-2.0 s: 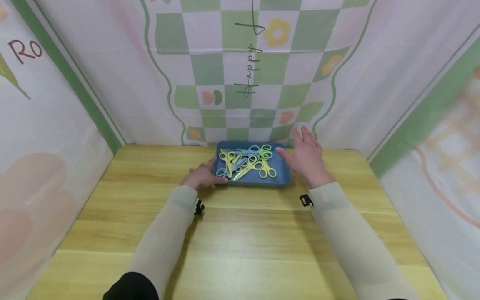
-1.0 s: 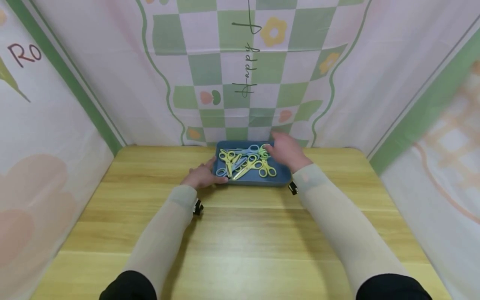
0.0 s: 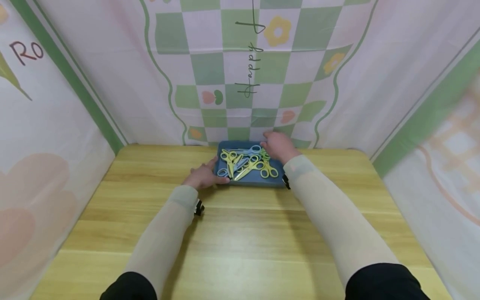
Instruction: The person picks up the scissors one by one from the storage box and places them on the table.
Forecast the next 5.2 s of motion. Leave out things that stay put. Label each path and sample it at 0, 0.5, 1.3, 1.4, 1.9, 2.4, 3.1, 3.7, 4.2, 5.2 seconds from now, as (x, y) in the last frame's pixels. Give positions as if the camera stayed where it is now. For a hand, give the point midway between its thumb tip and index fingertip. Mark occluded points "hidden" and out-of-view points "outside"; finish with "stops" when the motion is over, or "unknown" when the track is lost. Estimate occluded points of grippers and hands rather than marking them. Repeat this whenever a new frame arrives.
right hand: (273, 139) (269, 142) (267, 147) (267, 147) (269, 147) (271, 148) (272, 148) (274, 146) (272, 148) (274, 152)

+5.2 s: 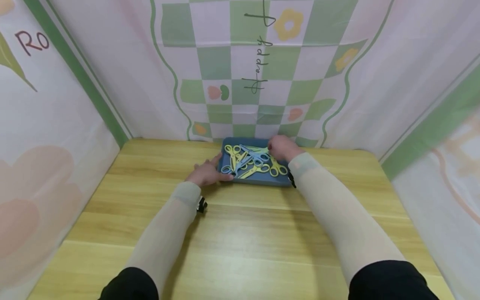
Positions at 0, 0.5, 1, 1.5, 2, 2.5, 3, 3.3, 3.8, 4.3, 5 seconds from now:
light blue scissors: (255, 154) (254, 154) (254, 154) (255, 155) (255, 155) (255, 155) (256, 155) (259, 155) (266, 155) (278, 154) (303, 163)
right hand: (280, 150) (277, 154) (276, 156) (279, 155) (279, 154) (279, 152) (281, 154) (285, 153) (292, 154) (303, 156) (328, 167)

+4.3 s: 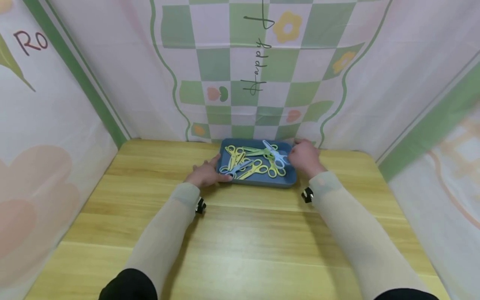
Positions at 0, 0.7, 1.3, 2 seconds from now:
light blue scissors: (276, 155) (301, 164) (326, 177) (346, 190)
right hand: (302, 157) (325, 168) (350, 183) (373, 199)

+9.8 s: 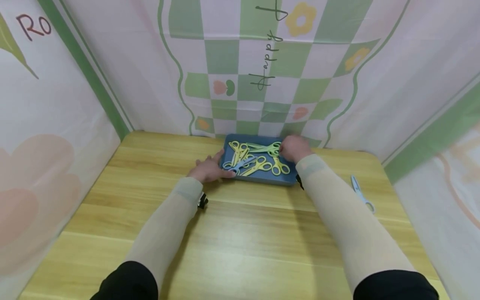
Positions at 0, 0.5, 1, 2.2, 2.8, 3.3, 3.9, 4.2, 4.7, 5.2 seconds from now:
light green scissors: (267, 149) (267, 149) (267, 149) (271, 156) (270, 156) (272, 158) (272, 157) (273, 154) (279, 152) (287, 153)
right hand: (290, 153) (290, 154) (290, 153) (292, 151) (294, 151) (294, 153) (296, 152) (298, 149) (305, 152) (312, 155)

